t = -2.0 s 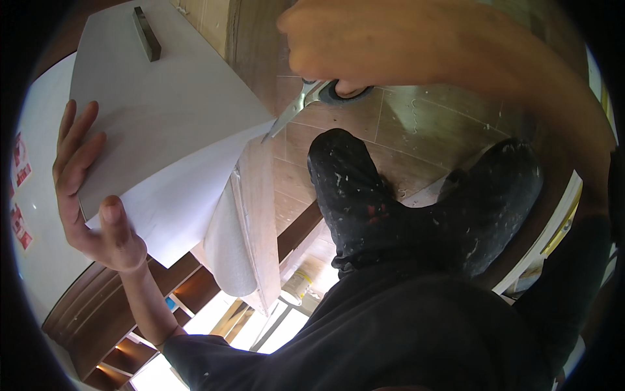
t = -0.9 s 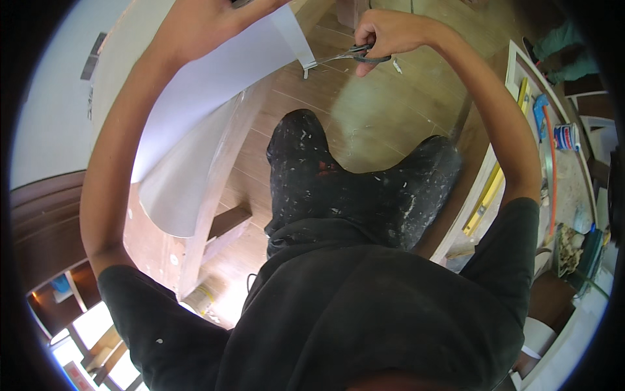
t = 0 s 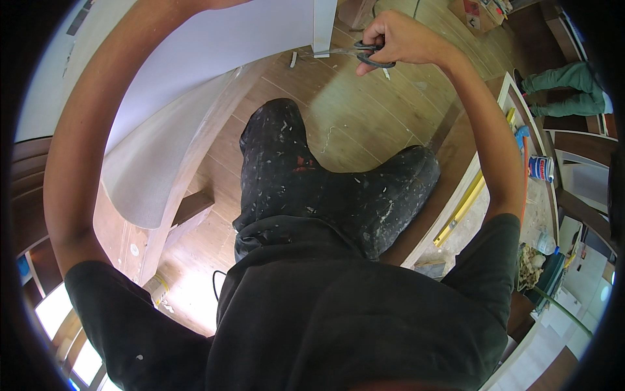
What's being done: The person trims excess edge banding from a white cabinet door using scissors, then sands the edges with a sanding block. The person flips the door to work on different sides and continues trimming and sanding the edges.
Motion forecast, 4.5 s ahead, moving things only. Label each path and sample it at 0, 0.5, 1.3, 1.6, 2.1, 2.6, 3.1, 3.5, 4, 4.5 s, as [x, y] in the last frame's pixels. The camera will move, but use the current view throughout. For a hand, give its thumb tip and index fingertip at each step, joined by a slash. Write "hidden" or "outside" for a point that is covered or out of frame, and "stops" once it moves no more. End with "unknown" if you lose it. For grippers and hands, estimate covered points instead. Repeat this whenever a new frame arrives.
white cabinet drawer: [181, 59] [192, 50] [128, 36] [153, 7] [207, 4] [184, 0] outside outside [179, 4] [179, 8]
black-handled scissors: [355, 51] [371, 66] [456, 128] [502, 177] [469, 208] [475, 206] [475, 206] [475, 206] hidden hidden
wooden sanding block with dark sandpaper: hidden hidden [423, 276] [423, 276] [423, 276] [423, 276] [423, 276] [504, 240] outside outside
right hand: [360, 72]/[390, 56] [380, 88]/[399, 69] [432, 136]/[456, 127] [484, 175]/[496, 180] [449, 203]/[460, 208] [441, 242]/[450, 250] [429, 265]/[450, 274] [517, 243]/[514, 218] outside outside

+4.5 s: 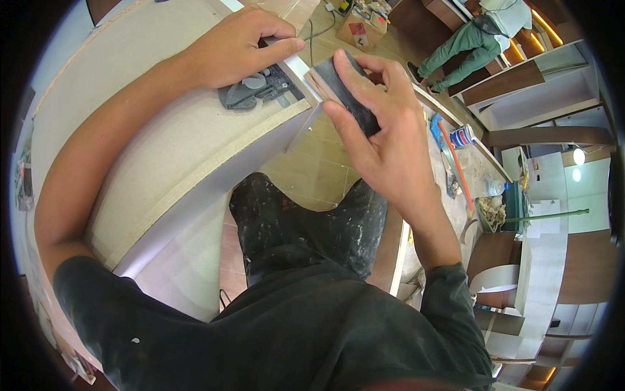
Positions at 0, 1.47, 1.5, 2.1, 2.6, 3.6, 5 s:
white cabinet drawer: [171, 132] [176, 133] [175, 135] [177, 133] [184, 131] stops
wooden sanding block with dark sandpaper: [349, 94] [352, 92] [354, 101] [354, 90] [356, 82] [367, 102] [345, 76]
left hand: [308, 49]/[281, 53] [311, 55]/[287, 62] [313, 57]/[288, 65] [314, 48]/[284, 61] [311, 50]/[290, 61] [302, 46]/[282, 59] [316, 43]/[297, 61]
right hand: [336, 111]/[343, 62] [341, 112]/[346, 62] [344, 118]/[348, 66] [345, 112]/[346, 61] [351, 94]/[351, 49] [364, 111]/[358, 61] [342, 98]/[343, 51]

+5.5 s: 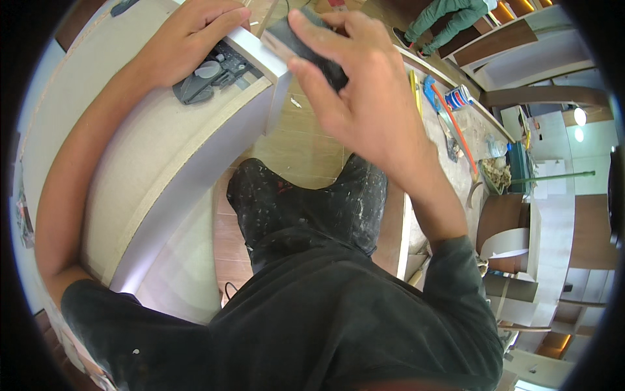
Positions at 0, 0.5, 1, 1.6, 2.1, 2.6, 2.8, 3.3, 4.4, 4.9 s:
white cabinet drawer: [151, 132] [158, 130] [148, 130] [148, 130] [144, 138] [147, 135] [147, 136] [134, 147] [151, 128] [147, 134]
wooden sanding block with dark sandpaper: [309, 51] [307, 69] [333, 75] [300, 70] [273, 44] [318, 44] [288, 64] [270, 46] [404, 28] [333, 77]
left hand: [249, 17]/[234, 36] [251, 18]/[234, 34] [244, 24]/[231, 45] [254, 22]/[241, 38] [261, 19]/[252, 42] [256, 7]/[260, 35] [261, 5]/[262, 34] [254, 2]/[256, 31] [282, 86]/[264, 73] outside/[232, 10]
right hand: [303, 71]/[297, 22] [301, 99]/[288, 44] [355, 101]/[305, 70] [325, 96]/[272, 75] [300, 77]/[242, 49] [342, 81]/[290, 50] [315, 96]/[261, 69] [302, 73]/[243, 48] [430, 5]/outside [343, 117]/[300, 69]

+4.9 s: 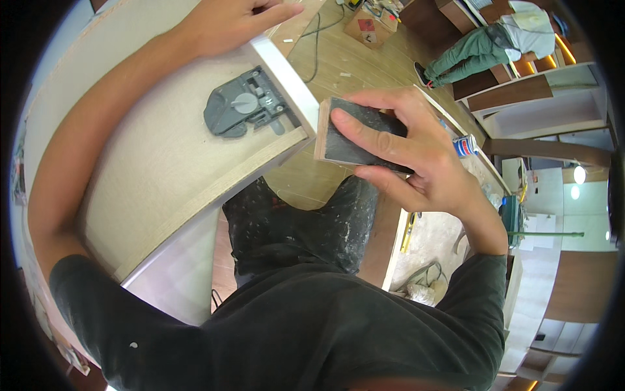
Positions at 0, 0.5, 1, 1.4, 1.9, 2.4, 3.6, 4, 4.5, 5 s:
white cabinet drawer: [161, 137] [152, 140] [165, 132] [163, 130] [160, 132] [167, 130] [153, 121] [161, 118] stops
wooden sanding block with dark sandpaper: [366, 135] [324, 104] [331, 96] [326, 70] [361, 98] [344, 117] [379, 178] [357, 151] [380, 109] [347, 142]
left hand: [310, 18]/[273, 24] [300, 5]/[264, 16] [314, 12]/[279, 19] [308, 13]/[278, 17] [283, 7]/[256, 13] [291, 4]/[254, 9] [319, 71]/[265, 68] [303, 65]/[286, 64] [295, 52]/[283, 55] [293, 55]/[278, 55]
right hand: [364, 174]/[337, 122] [330, 138]/[297, 85] [339, 122]/[307, 72] [335, 103]/[303, 48] [362, 139]/[326, 84] [350, 155]/[316, 111] [377, 187]/[384, 134] [337, 175]/[360, 111] [364, 127]/[391, 73] [343, 156]/[367, 97]

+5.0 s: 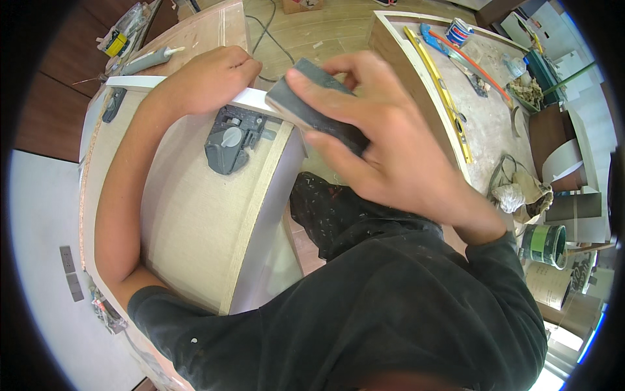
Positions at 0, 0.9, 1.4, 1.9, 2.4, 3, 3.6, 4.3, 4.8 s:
white cabinet drawer: [190, 191] [199, 188] [193, 187] [195, 185] [190, 189] [204, 199] [185, 211] [186, 202] [191, 200]
wooden sanding block with dark sandpaper: [320, 109] [331, 87] [307, 57] [305, 76] [377, 60] [416, 142] [359, 95] [309, 85] [282, 88]
left hand: [247, 73]/[239, 81] [252, 75]/[250, 74] [245, 71]/[246, 70] [249, 67]/[246, 68] [269, 80]/[248, 96] [296, 126]/[289, 124] [282, 146]/[250, 70] [302, 151]/[244, 35] [294, 152]/[218, 41]
right hand: [328, 121]/[305, 65] [332, 105]/[309, 51] [326, 83]/[319, 37] [322, 105]/[309, 50] [374, 64]/[366, 36] [428, 124]/[390, 112] [362, 121]/[338, 70] [318, 111]/[273, 69] [300, 112]/[254, 77]

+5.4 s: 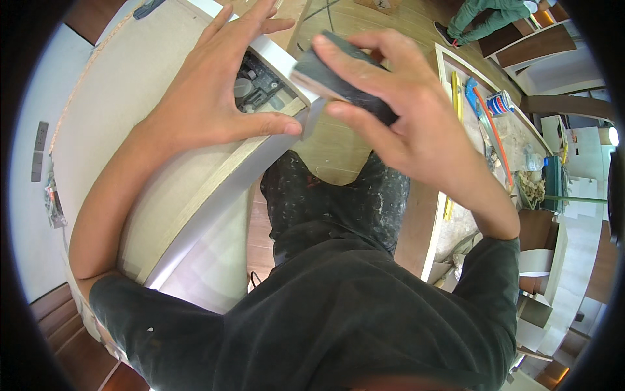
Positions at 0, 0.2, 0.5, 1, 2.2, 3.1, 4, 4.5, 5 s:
white cabinet drawer: [166, 137] [167, 143] [175, 140] [195, 159] [183, 147] [177, 160] [162, 163] [173, 167] [191, 150]
wooden sanding block with dark sandpaper: [347, 78] [310, 64] [300, 71] [375, 45] [493, 138] [382, 100] [341, 101] [329, 25] [453, 127]
left hand: [290, 145]/outside [282, 143]/outside [304, 166]/outside [276, 148]/outside [290, 141]/[311, 56] [274, 134]/[255, 32] [276, 130]/[221, 12] [267, 120]/[257, 26] [304, 185]/[355, 127]
right hand: [338, 103]/[319, 40] [320, 99]/[300, 32] [307, 103]/[287, 38] [392, 95]/[382, 15] [494, 143]/[508, 101] [382, 127]/[374, 75] [337, 120]/[315, 69] [344, 61]/[335, 15] [458, 130]/[462, 92]

